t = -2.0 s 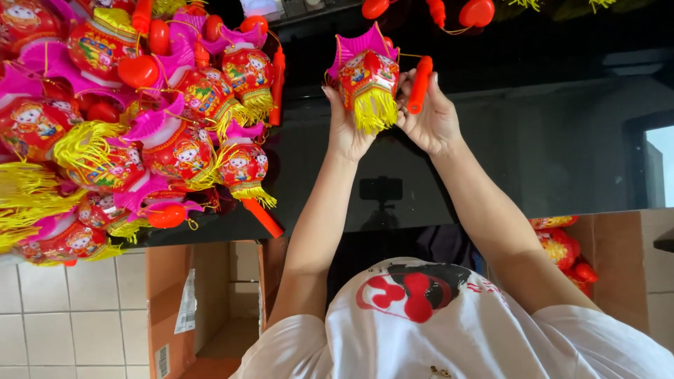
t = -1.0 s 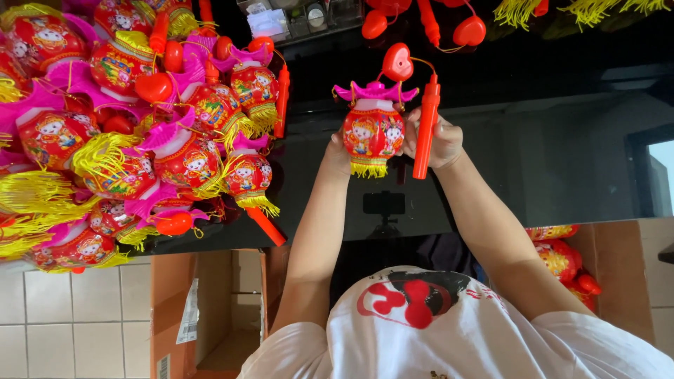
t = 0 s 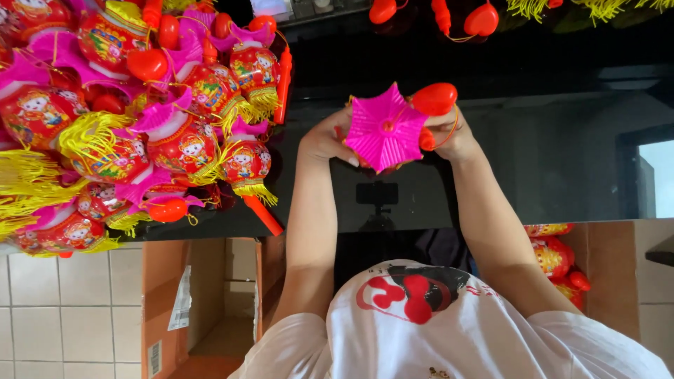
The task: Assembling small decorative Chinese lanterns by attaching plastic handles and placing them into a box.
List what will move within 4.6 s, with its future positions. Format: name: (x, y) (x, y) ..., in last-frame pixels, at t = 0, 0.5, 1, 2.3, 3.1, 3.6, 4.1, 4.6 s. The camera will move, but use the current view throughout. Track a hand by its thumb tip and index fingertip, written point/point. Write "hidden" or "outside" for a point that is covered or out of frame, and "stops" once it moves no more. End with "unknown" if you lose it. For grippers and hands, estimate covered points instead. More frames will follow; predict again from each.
red lantern with pink roof and yellow tassel: (383, 135) (408, 186) (393, 187) (316, 122) stops
red plastic handle tube: (425, 139) (436, 116) (456, 182) (440, 132) (418, 110) stops
left hand: (361, 165)/(378, 111) (377, 197)/(409, 140) (365, 225)/(392, 140) (440, 107)/(450, 90) (395, 92)/(404, 80) (391, 93)/(400, 82) stops
right hand: (414, 129)/(409, 109) (440, 190)/(422, 155) (430, 177)/(427, 161) (444, 124)/(434, 133) (424, 127)/(430, 117) (432, 127)/(442, 120) (428, 129)/(443, 128) (429, 131)/(438, 113)

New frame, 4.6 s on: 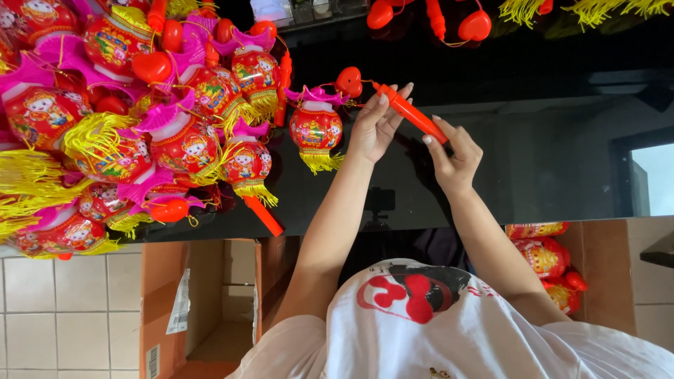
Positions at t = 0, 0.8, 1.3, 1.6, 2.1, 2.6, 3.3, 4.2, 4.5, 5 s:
red plastic handle tube: (415, 116) (414, 116) (413, 114) (414, 113) (413, 113) (417, 113) (383, 145) (436, 100) (404, 120) (433, 84)
pair of blue and white batteries: hidden hidden hidden hidden hidden hidden (374, 109) (395, 118) (393, 114) (427, 82)
left hand: (385, 95)/(394, 84) (383, 95)/(394, 83) (382, 94)/(392, 82) (384, 94)/(394, 82) (384, 93)/(395, 82) (388, 93)/(397, 82) (369, 81)/(383, 81) (393, 80)/(412, 80) (391, 82)/(409, 78) (378, 82)/(392, 80)
right hand: (427, 135)/(435, 117) (423, 136)/(432, 136) (428, 133)/(437, 128) (434, 131)/(430, 142) (432, 133)/(428, 145) (439, 127)/(435, 132) (388, 170)/(381, 172) (412, 104)/(423, 89) (388, 126)/(397, 105) (424, 94)/(437, 77)

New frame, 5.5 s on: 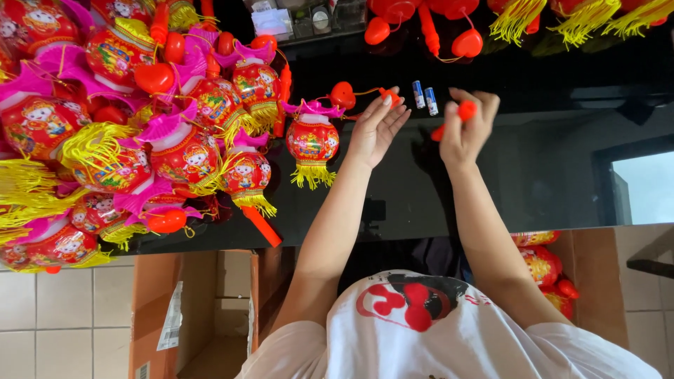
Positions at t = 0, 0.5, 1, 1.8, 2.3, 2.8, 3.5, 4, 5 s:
red plastic handle tube: (455, 119) (413, 129) (407, 127) (409, 132) (408, 131) (410, 124) (412, 127) (412, 124) (418, 127)
left hand: (389, 100)/(396, 91) (385, 99)/(394, 91) (385, 100)/(395, 91) (389, 103)/(396, 92) (385, 101)/(392, 94) (391, 102)/(396, 92) (394, 105)/(396, 93) (397, 106)/(399, 93) (403, 111)/(402, 96)
right hand: (451, 105)/(452, 90) (410, 144)/(414, 137) (407, 143)/(408, 137) (406, 146)/(418, 144) (405, 142)/(418, 135) (415, 136)/(421, 137) (406, 135)/(422, 127) (415, 131)/(419, 128) (410, 135)/(424, 128)

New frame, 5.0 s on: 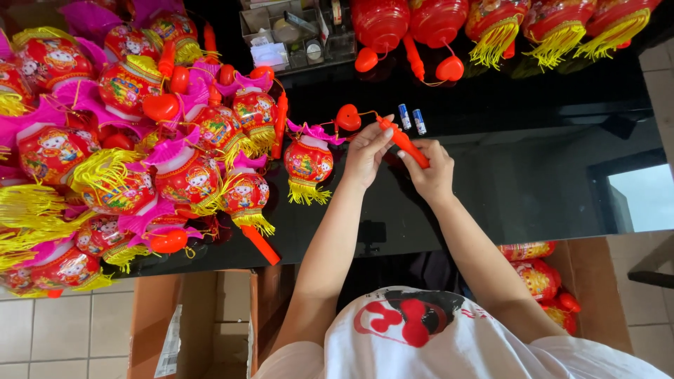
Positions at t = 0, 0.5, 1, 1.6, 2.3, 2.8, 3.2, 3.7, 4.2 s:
red lantern with pink roof and yellow tassel: (309, 159) (309, 159) (309, 159) (309, 159) (319, 150) (335, 150) (361, 161) (360, 160) (294, 198)
red plastic handle tube: (406, 145) (405, 145) (403, 146) (407, 147) (411, 141) (419, 124) (433, 141) (409, 143) (330, 161)
left hand: (392, 131)/(390, 117) (394, 134)/(390, 116) (394, 136)/(391, 124) (395, 137)/(392, 133) (346, 149)/(316, 123) (358, 158)/(316, 130) (348, 174)/(347, 136) (331, 166)/(344, 141) (282, 210)/(271, 173)
right hand: (400, 153)/(412, 146) (400, 157)/(410, 143) (407, 155)/(405, 150) (404, 157)/(411, 148) (413, 148)/(413, 146) (426, 139)/(420, 139) (444, 141)/(420, 129) (413, 154)/(401, 142) (339, 189)/(329, 175)

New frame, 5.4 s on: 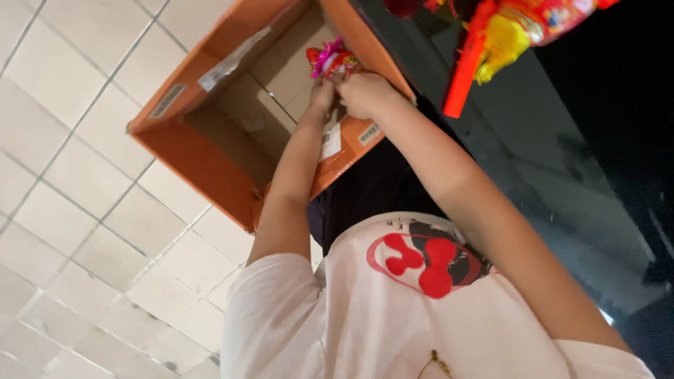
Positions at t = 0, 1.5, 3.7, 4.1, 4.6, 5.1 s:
red lantern with pink roof and yellow tassel: (335, 63) (307, 162) stops
left hand: (341, 70)/(336, 66) outside outside outside outside outside
right hand: (346, 98)/(338, 79) (580, 79)/(562, 66) (594, 73)/(578, 50) outside outside (658, 118)/outside

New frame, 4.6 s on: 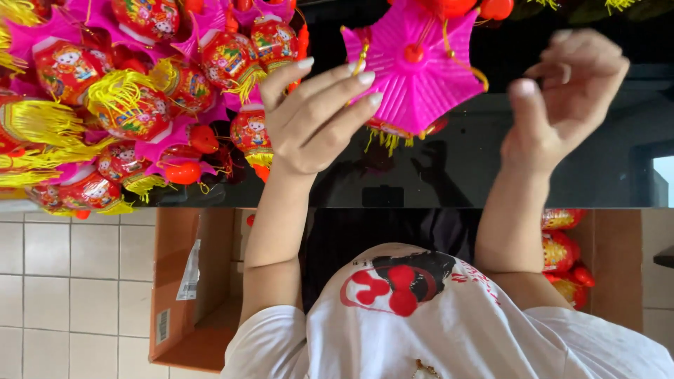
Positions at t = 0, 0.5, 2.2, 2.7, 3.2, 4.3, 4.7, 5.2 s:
red lantern with pink roof and yellow tassel: (411, 76) (441, 129) (433, 110) (409, 92) (387, 76) (396, 55) (416, 56) (418, 53)
left hand: (373, 90)/(374, 100) (405, 131)/(412, 139) (421, 105)/(417, 115) (380, 108)/(350, 52) (387, 111)/(380, 66) (412, 83)/(382, 29) (401, 104)/(378, 50) (417, 97)/(413, 81)
right hand: (521, 81)/(568, 62) (451, 111)/(458, 82) (520, 20)/(526, 26) unknown

